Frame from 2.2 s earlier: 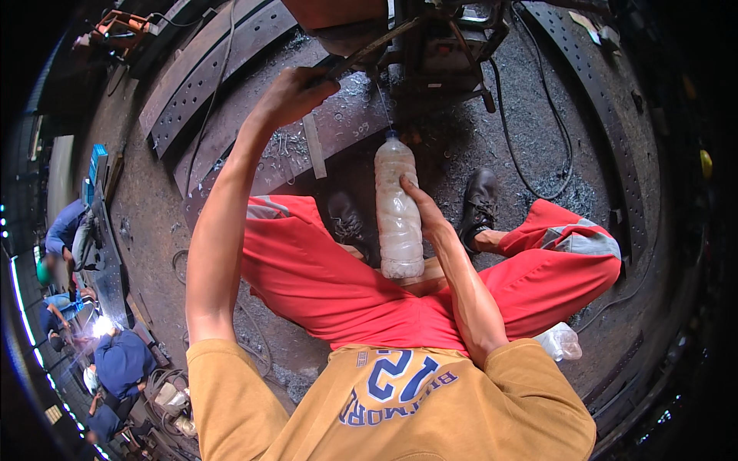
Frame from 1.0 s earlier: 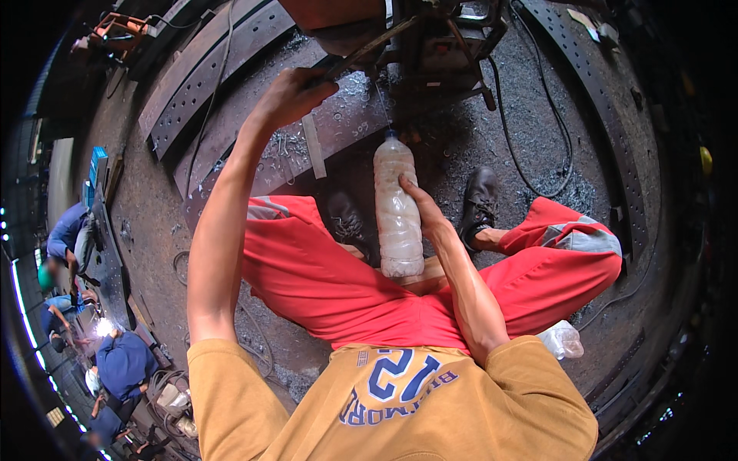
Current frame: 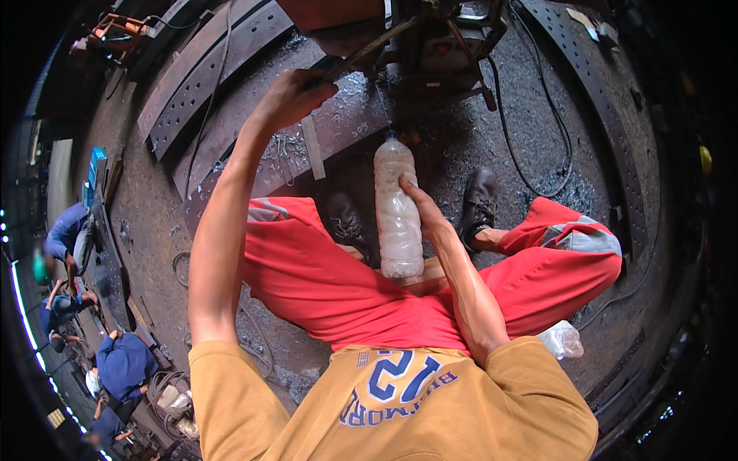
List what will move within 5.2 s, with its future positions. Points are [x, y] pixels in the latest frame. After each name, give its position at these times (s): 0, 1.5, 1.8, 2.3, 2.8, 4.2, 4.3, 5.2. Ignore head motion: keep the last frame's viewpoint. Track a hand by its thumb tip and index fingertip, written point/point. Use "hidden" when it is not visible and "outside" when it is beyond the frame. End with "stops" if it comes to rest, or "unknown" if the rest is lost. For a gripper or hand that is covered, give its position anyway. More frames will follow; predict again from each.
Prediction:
translucent plastic bottle with blue cap: [398, 207] [405, 210] [406, 212] [390, 188] [392, 188] [386, 193] stops
three-spoke drill press feed handle: [439, 9] [444, 5] [442, 6] [448, 12] [463, 0] [437, 12] [446, 17] [428, 19]
flat metal strip: [312, 144] [312, 144] [312, 144] [312, 144] [312, 144] [312, 144] [312, 144] [358, 115]
left hand: [332, 86]/[327, 94] [352, 82]/[358, 78] [351, 85]/[356, 80] [348, 89]/[349, 85] [270, 77]/[284, 76] [420, 135]/[421, 139] [353, 133]/[356, 145] [336, 165]/[334, 159]
right hand: [403, 177]/[384, 184] [406, 173]/[406, 172] [407, 174]/[406, 173] [387, 201]/[398, 171] [396, 207]/[402, 171] [539, 57]/[551, 53] [535, 66]/[541, 67] [504, 76]/[508, 77]

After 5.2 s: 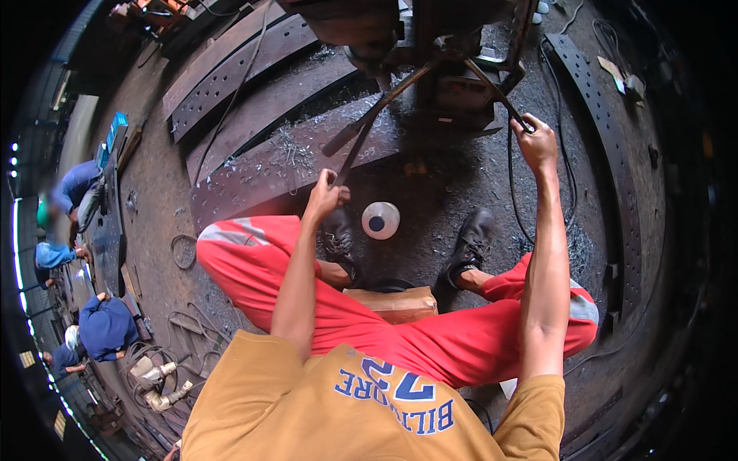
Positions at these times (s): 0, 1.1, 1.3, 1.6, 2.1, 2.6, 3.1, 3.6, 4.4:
flat metal strip: [359, 144] [358, 135] [367, 147] [372, 142] [346, 132] [367, 129] [330, 111] [367, 131] hidden
left hand: [338, 184]/[337, 177] [343, 170]/[338, 174] [342, 175]/[336, 179] [349, 172]/[343, 177] [335, 150]/[333, 155] [354, 152]/[349, 155] [332, 150]/[330, 157] [345, 161]/[341, 174] [341, 164]/[342, 179]

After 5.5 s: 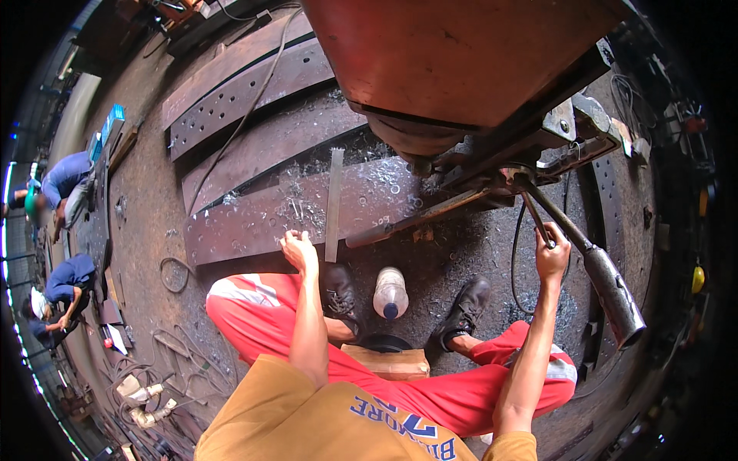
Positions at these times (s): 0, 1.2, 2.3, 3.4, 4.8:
translucent plastic bottle with blue cap: [390, 293] [390, 293] [390, 293] [390, 293] [398, 279]
three-spoke drill press feed handle: [511, 181] [506, 181] [497, 151] [530, 249] [510, 159]
left hand: [303, 232]/[294, 233] [394, 185]/[393, 170] [294, 216]/[285, 200] [295, 232]/[291, 222] [381, 213]/[370, 200]
right hand: [540, 230]/[542, 228] [537, 227]/[541, 227] [569, 227]/[575, 218] [425, 218]/[427, 216] [397, 259]/[395, 257]

